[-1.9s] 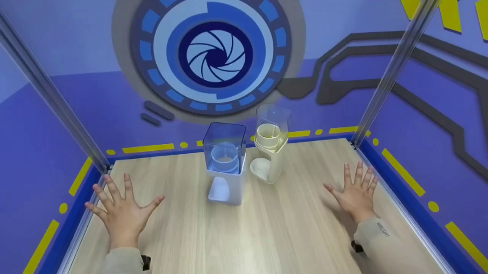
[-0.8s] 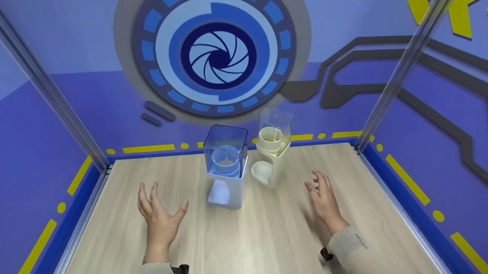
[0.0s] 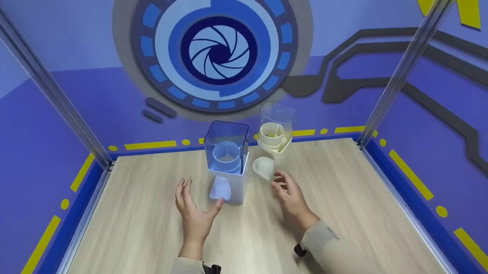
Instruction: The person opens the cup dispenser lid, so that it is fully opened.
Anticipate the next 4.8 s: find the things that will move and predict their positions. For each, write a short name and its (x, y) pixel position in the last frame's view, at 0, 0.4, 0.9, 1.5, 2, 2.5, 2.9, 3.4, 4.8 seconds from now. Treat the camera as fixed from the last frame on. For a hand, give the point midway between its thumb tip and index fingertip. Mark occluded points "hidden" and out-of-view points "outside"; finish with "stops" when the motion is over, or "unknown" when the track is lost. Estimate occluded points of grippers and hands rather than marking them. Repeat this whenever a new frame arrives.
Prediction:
light blue cup dispenser body: (228, 176) (228, 176) (228, 176) (228, 175) (227, 178) (228, 179) (226, 181) (225, 182) (228, 187)
blue-tinted transparent dispenser lid: (226, 143) (226, 143) (226, 143) (226, 145) (225, 147) (225, 149) (222, 150) (222, 151) (225, 159)
left hand: (210, 192) (220, 189) (228, 182) (233, 180) (229, 182) (225, 185) (216, 187) (216, 188) (219, 186)
right hand: (276, 180) (264, 171) (256, 161) (250, 161) (249, 167) (248, 175) (245, 183) (246, 179) (236, 198)

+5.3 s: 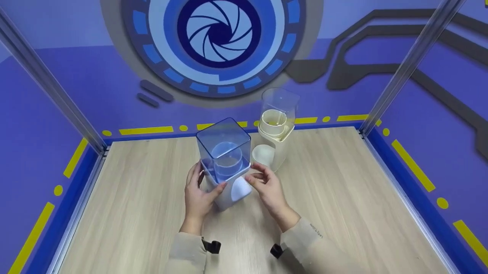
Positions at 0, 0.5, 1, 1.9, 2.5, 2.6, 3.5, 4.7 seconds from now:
light blue cup dispenser body: (229, 177) (230, 184) stops
blue-tinted transparent dispenser lid: (224, 148) (226, 153) (227, 155) (228, 154) (231, 153) (228, 154) (226, 156) (233, 115)
right hand: (251, 173) (253, 157) (239, 150) (244, 143) (245, 145) (242, 147) (238, 153) (248, 116)

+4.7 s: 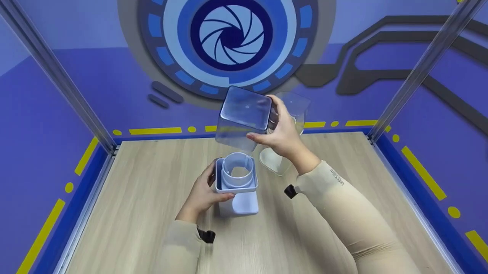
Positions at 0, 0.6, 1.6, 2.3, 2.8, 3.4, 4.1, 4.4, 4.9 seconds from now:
blue-tinted transparent dispenser lid: (244, 118) (240, 120) (233, 138) (231, 143) (229, 147) stops
left hand: (230, 179) (230, 179) (229, 179) (229, 180) (229, 180) (229, 179) (229, 183) (254, 189) (280, 178)
right hand: (258, 119) (253, 124) (246, 139) (244, 144) (246, 149) (245, 150) (267, 165) (286, 164) (308, 148)

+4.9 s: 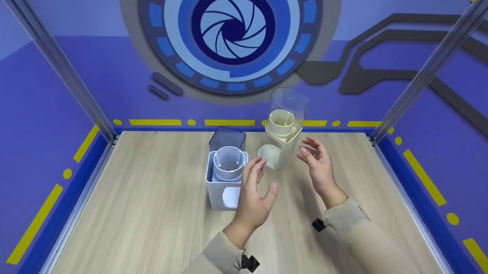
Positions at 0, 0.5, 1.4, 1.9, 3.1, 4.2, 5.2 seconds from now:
cream cup dispenser body: (281, 140) (281, 140) (284, 140) (289, 144) (292, 161) (290, 163) (290, 168)
clear transparent dispenser lid: (288, 110) (288, 110) (290, 111) (295, 115) (300, 131) (300, 135) (300, 140)
left hand: (274, 175) (289, 161) (286, 145) (285, 146) (277, 157) (289, 162) (291, 162)
right hand: (305, 146) (309, 134) (304, 134) (308, 144) (306, 171) (321, 133) (314, 139)

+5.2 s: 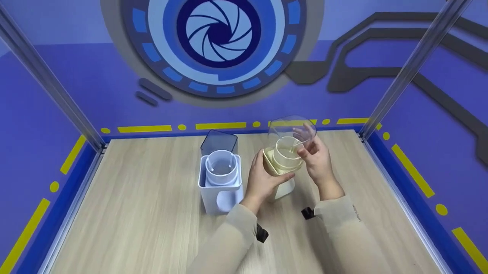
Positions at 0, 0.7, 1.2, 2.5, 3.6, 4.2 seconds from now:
cream cup dispenser body: (283, 169) (283, 177) (286, 181) stops
clear transparent dispenser lid: (291, 140) (294, 148) (296, 152) stops
left hand: (283, 162) (281, 170) (281, 173) stops
right hand: (304, 139) (303, 155) (307, 157) (309, 149) stops

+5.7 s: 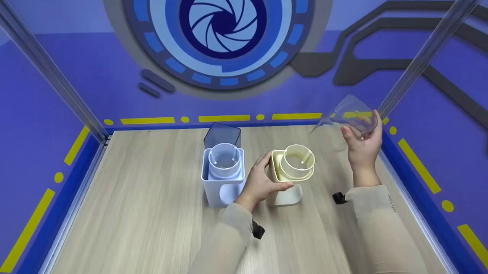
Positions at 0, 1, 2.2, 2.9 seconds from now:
clear transparent dispenser lid: (343, 124) (333, 138) stops
right hand: (361, 121) (342, 138) (336, 144) (338, 141)

